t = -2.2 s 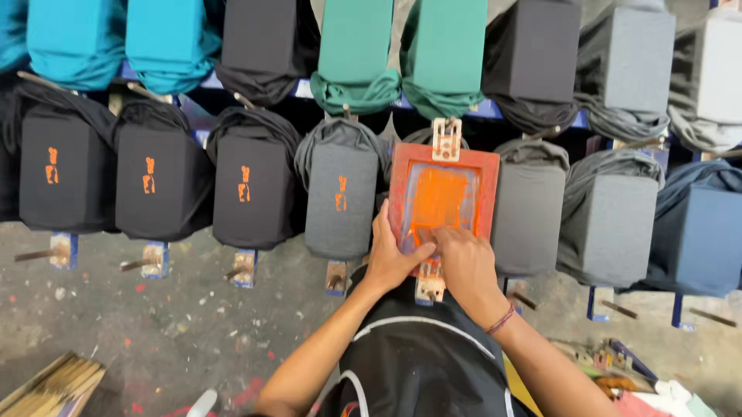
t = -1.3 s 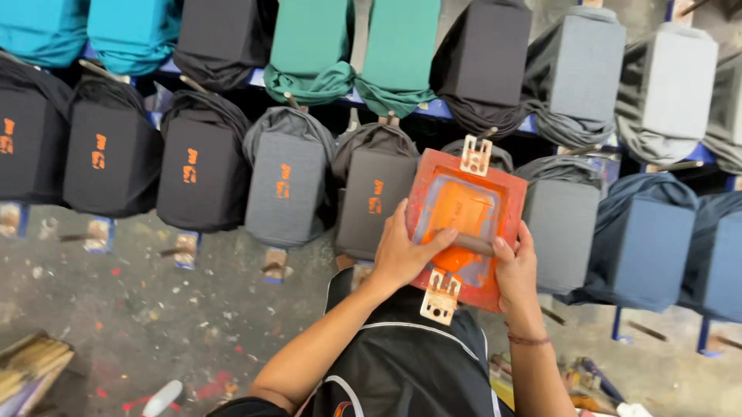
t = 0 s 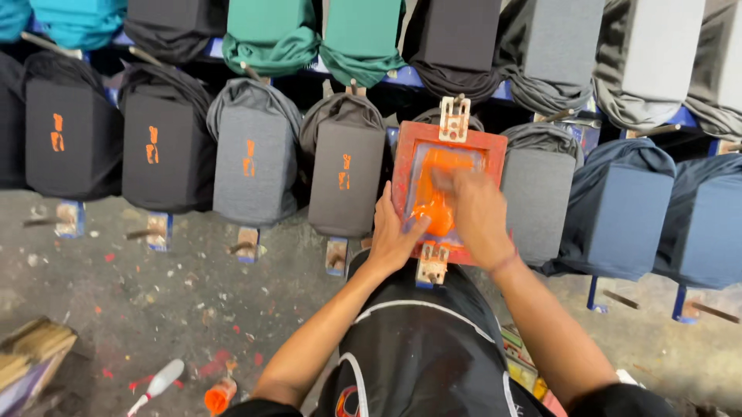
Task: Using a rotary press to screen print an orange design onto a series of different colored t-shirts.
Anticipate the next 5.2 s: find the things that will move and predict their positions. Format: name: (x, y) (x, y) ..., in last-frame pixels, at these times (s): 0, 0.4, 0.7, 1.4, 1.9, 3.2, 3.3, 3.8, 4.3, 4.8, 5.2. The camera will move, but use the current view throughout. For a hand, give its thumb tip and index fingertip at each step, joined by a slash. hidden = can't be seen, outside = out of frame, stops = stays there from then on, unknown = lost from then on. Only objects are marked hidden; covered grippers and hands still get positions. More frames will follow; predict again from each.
red screen printing frame: (446, 193) (447, 189) (445, 186) (535, 214) (574, 211) (567, 206) (566, 206) (552, 206) (666, 231) (663, 219) (677, 222)
small wooden squeegee: (457, 183) (453, 195) (446, 218) (539, 235) (581, 222) (568, 182) (557, 215) (554, 236) (673, 241) (662, 243) (652, 223)
left hand: (430, 217)/(387, 182) (434, 222)/(389, 179) (442, 228)/(388, 175) (540, 237)/(468, 190) (600, 227)/(509, 191) (565, 243)/(495, 191) (567, 244)/(495, 192) (561, 243)/(493, 190) (717, 246)/(605, 205) (685, 253)/(604, 210) (684, 246)/(596, 206)
right hand: (450, 198)/(451, 185) (458, 203)/(447, 202) (434, 246)/(447, 184) (561, 228)/(587, 196) (606, 211)/(611, 189) (570, 193)/(555, 176) (567, 224)/(547, 215) (568, 246)/(601, 199) (693, 235)/(696, 214) (678, 248)/(698, 208) (655, 233)/(637, 224)

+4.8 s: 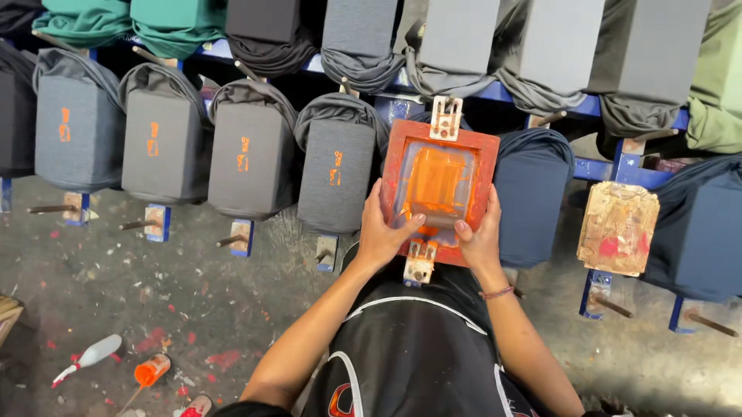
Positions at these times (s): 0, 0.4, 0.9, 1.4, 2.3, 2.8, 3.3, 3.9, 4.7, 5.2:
red screen printing frame: (437, 192) (435, 193) (436, 193) (432, 194) (551, 213) (549, 214) (547, 213) (548, 214) outside outside
small wooden squeegee: (436, 217) (441, 198) (446, 178) (433, 224) (548, 237) (538, 234) (553, 191) (549, 245) outside outside
left hand: (424, 221)/(379, 182) (423, 214)/(378, 179) (418, 220)/(380, 181) (422, 228)/(378, 178) (557, 239)/(488, 198) (543, 239)/(483, 200) (536, 238)/(482, 199) (546, 252)/(483, 194) outside outside/(723, 236)
right hand: (456, 222)/(495, 185) (442, 208)/(429, 199) (445, 184)/(437, 184) (457, 237)/(504, 195) (563, 247)/(602, 202) (550, 247)/(540, 237) (555, 211)/(549, 188) (574, 254)/(608, 208) outside outside

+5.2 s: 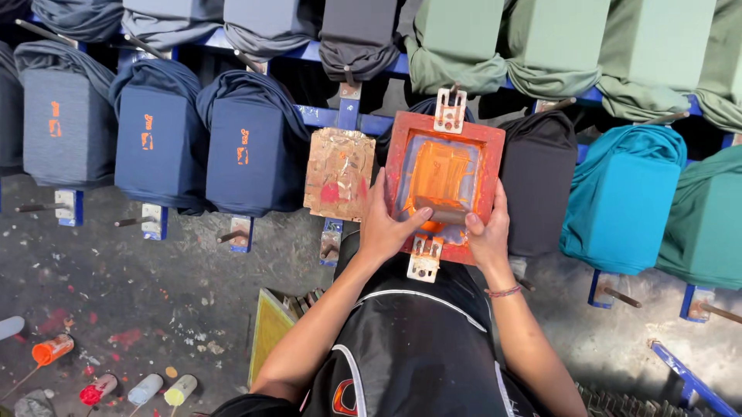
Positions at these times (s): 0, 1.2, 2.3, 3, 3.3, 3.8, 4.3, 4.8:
red screen printing frame: (441, 188) (435, 185) (536, 211) (562, 204) (559, 205) (560, 203) (554, 204) (664, 228)
small wooden squeegee: (442, 212) (449, 163) (547, 226) (564, 231) (559, 181) (553, 215) (556, 234) (676, 237)
left hand: (434, 215)/(383, 170) (420, 213)/(379, 171) (539, 221)/(473, 178) (561, 232)/(490, 187) (556, 235)/(489, 188) (554, 240)/(489, 187) (556, 242)/(489, 185) (716, 239)/(606, 196)
right hand: (461, 214)/(491, 172) (454, 172)/(444, 159) (583, 217)/(590, 197) (560, 250)/(611, 188) (559, 199)/(552, 178) (555, 223)/(541, 212) (570, 237)/(605, 186) (699, 228)/(702, 208)

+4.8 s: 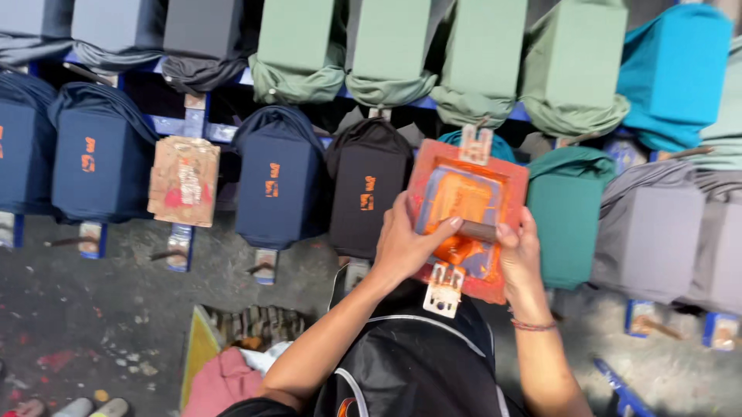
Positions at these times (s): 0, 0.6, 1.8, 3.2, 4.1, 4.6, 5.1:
red screen printing frame: (464, 221) (475, 220) (473, 216) (593, 233) (592, 234) (590, 232) (662, 255)
small wooden squeegee: (473, 231) (477, 243) (476, 248) (600, 263) (592, 210) (595, 265) (668, 279)
left hand: (462, 225)/(407, 192) (468, 242)/(413, 203) (469, 255)/(413, 202) (613, 268)/(531, 219) (591, 265)/(519, 220) (595, 274)/(518, 218) (715, 281)/(605, 221)
right hand: (500, 221)/(522, 205) (493, 248)/(541, 190) (482, 263)/(540, 199) (629, 262)/(636, 215) (598, 223)/(582, 204) (594, 297)/(655, 219) (696, 281)/(700, 242)

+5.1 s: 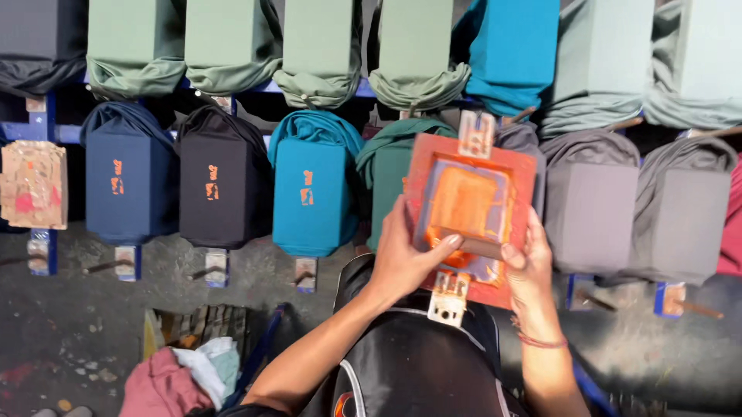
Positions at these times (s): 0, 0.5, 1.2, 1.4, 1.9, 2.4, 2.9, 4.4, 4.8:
red screen printing frame: (466, 220) (536, 210) (533, 212) (533, 215) (531, 211) (524, 211) (616, 232) (657, 226) (650, 224)
small wooden squeegee: (472, 243) (546, 227) (525, 232) (536, 193) (530, 229) (537, 244) (624, 256) (645, 199) (665, 215)
left hand: (466, 239)/(406, 189) (567, 229)/(479, 194) (531, 241)/(464, 204) (529, 245)/(464, 205) (524, 251)/(463, 204) (529, 252)/(461, 201) (644, 259)/(546, 210) (668, 251)/(574, 220) (646, 242)/(568, 216)
right hand: (505, 244)/(530, 205) (566, 212)/(572, 183) (536, 249)/(522, 231) (546, 206)/(529, 187) (539, 239)/(521, 218) (567, 248)/(585, 212) (652, 249)/(655, 217) (652, 214)/(620, 201) (669, 232)/(669, 223)

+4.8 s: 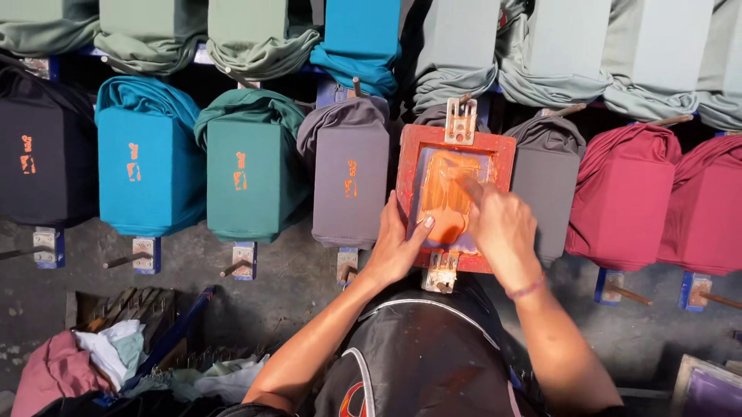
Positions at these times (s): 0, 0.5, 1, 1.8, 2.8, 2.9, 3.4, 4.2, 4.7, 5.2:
red screen printing frame: (453, 199) (452, 198) (453, 201) (455, 198) (455, 196) (457, 200) (543, 225) (578, 213) stops
small wooden squeegee: (475, 191) (486, 206) (441, 193) (456, 213) (459, 234) (461, 234) (548, 248) (581, 236) (577, 193) (563, 236)
left hand: (433, 217)/(392, 192) (428, 216)/(392, 191) (417, 215)/(391, 195) (419, 216)/(391, 195) (452, 237)/(393, 191) (453, 237)/(394, 191) (551, 244)/(470, 205) (589, 236)/(509, 204) (575, 238)/(501, 201) (574, 251)/(499, 201)
right hand: (475, 208)/(481, 199) (475, 213)/(493, 203) (455, 200)/(432, 198) (467, 217)/(441, 215) (453, 267)/(510, 181) (479, 251)/(527, 193) (569, 238)/(585, 201) (595, 238)/(622, 189) (583, 201)/(567, 190) (572, 249)/(560, 233)

